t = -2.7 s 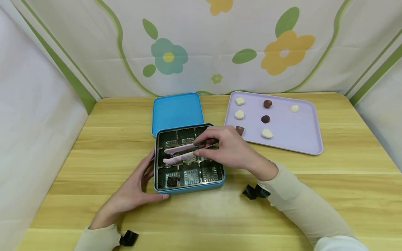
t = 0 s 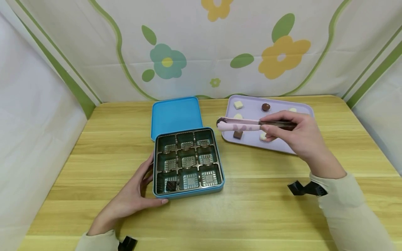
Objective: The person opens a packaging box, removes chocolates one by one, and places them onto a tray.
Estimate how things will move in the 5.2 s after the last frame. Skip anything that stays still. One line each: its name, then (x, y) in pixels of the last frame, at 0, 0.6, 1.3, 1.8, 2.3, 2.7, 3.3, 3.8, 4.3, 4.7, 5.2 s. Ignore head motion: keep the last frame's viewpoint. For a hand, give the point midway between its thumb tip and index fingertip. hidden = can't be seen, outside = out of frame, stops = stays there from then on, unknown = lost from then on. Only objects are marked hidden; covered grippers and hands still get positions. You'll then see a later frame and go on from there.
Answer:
pink-tipped metal tongs: (254, 125) (290, 124) (321, 126) (321, 130) (324, 129) (322, 129) (324, 129) (323, 127) (305, 125) (272, 131) (226, 147)
dark teardrop-shaped chocolate: (221, 122) (256, 116) (290, 116) (291, 123) stops
right hand: (265, 126) (302, 125) (331, 126) (329, 129) (333, 128) (331, 129) (332, 128) (332, 126) (314, 126) (280, 133) (233, 147)

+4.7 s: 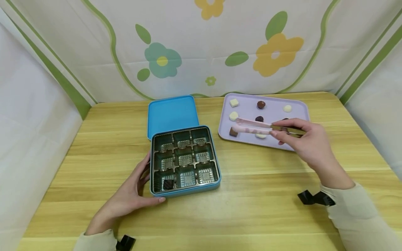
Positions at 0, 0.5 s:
pink-tipped metal tongs: (267, 128) (222, 145)
right hand: (275, 129) (229, 145)

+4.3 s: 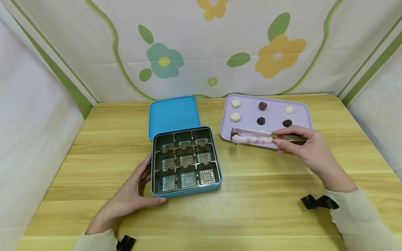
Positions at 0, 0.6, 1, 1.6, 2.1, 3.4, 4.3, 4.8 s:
pink-tipped metal tongs: (268, 138) (311, 134) (324, 137) (322, 140) (324, 141) (293, 146) (272, 158) (273, 161)
dark square chocolate: (236, 137) (278, 129) (289, 132) (288, 137) (290, 138) stops
right hand: (277, 139) (324, 135) (335, 138) (333, 142) (335, 141) (303, 145) (279, 164) (279, 168)

